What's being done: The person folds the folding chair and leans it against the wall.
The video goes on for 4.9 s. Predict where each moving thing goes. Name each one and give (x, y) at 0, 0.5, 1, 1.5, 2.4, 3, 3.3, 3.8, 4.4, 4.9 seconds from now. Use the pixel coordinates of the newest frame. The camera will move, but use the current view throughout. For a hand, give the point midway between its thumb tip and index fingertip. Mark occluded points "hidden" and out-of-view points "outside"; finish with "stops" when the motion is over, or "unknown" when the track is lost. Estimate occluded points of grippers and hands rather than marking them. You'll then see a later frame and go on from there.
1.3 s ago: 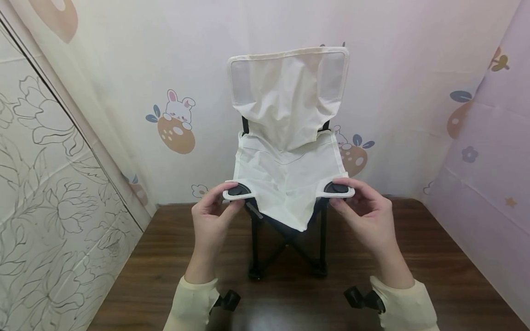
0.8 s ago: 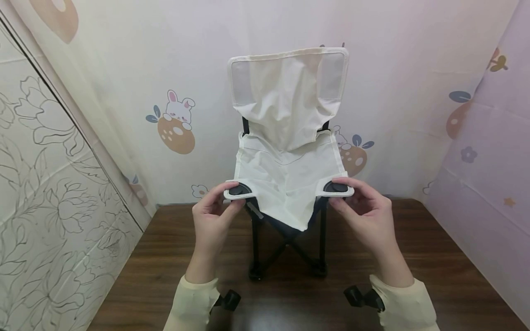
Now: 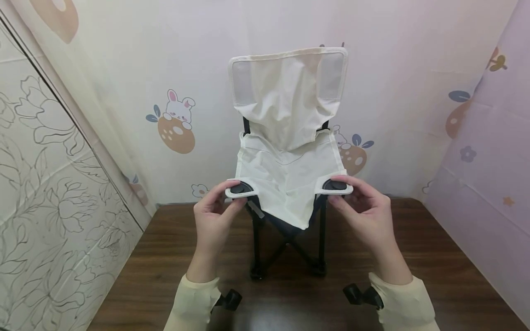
left hand: (249, 191) (251, 190) (252, 189) (254, 189) (256, 188) (256, 188) (256, 188) (258, 188) stops

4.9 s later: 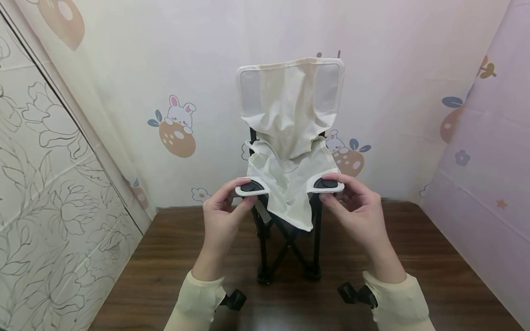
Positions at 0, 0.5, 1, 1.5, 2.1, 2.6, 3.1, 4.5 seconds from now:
left hand: (260, 190) (261, 189) (263, 189) (265, 188) (268, 188) (270, 188) (271, 188) (279, 188)
right hand: (333, 188) (332, 188) (331, 187) (330, 187) (328, 187) (327, 187) (326, 187) (320, 188)

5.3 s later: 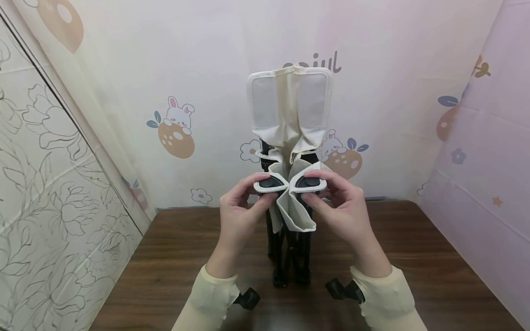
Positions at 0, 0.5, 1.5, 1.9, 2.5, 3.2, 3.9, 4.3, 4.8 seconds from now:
left hand: (280, 186) (282, 186) (284, 185) (283, 186) (278, 188) (247, 198) (223, 216) (237, 227) (260, 249)
right hand: (314, 187) (312, 187) (311, 188) (313, 186) (319, 188) (339, 209) (357, 225) (347, 234) (332, 256)

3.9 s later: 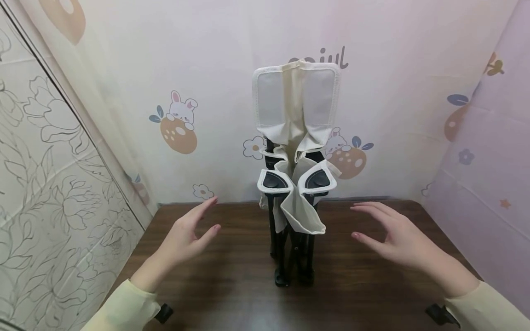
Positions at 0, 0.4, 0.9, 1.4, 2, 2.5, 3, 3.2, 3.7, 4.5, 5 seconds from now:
left hand: (225, 214) (239, 225) (262, 247) (272, 263) (279, 275) (284, 278) (285, 284) stops
right hand: (361, 225) (350, 234) (335, 256) (326, 270) (323, 277) (321, 278) (321, 279) stops

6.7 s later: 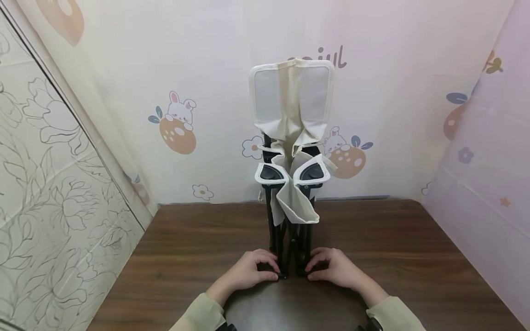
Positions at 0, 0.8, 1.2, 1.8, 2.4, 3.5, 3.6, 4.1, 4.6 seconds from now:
white folding chair with black frame: (291, 165) (289, 160) (290, 158) (290, 155) (288, 152) (288, 147) stops
left hand: (286, 277) (286, 268) (287, 267) (286, 261) (285, 255) (286, 246) (285, 245) (285, 241) (285, 240)
right hand: (317, 275) (315, 267) (315, 263) (313, 258) (312, 253) (311, 244) (311, 243) (311, 240) (310, 238)

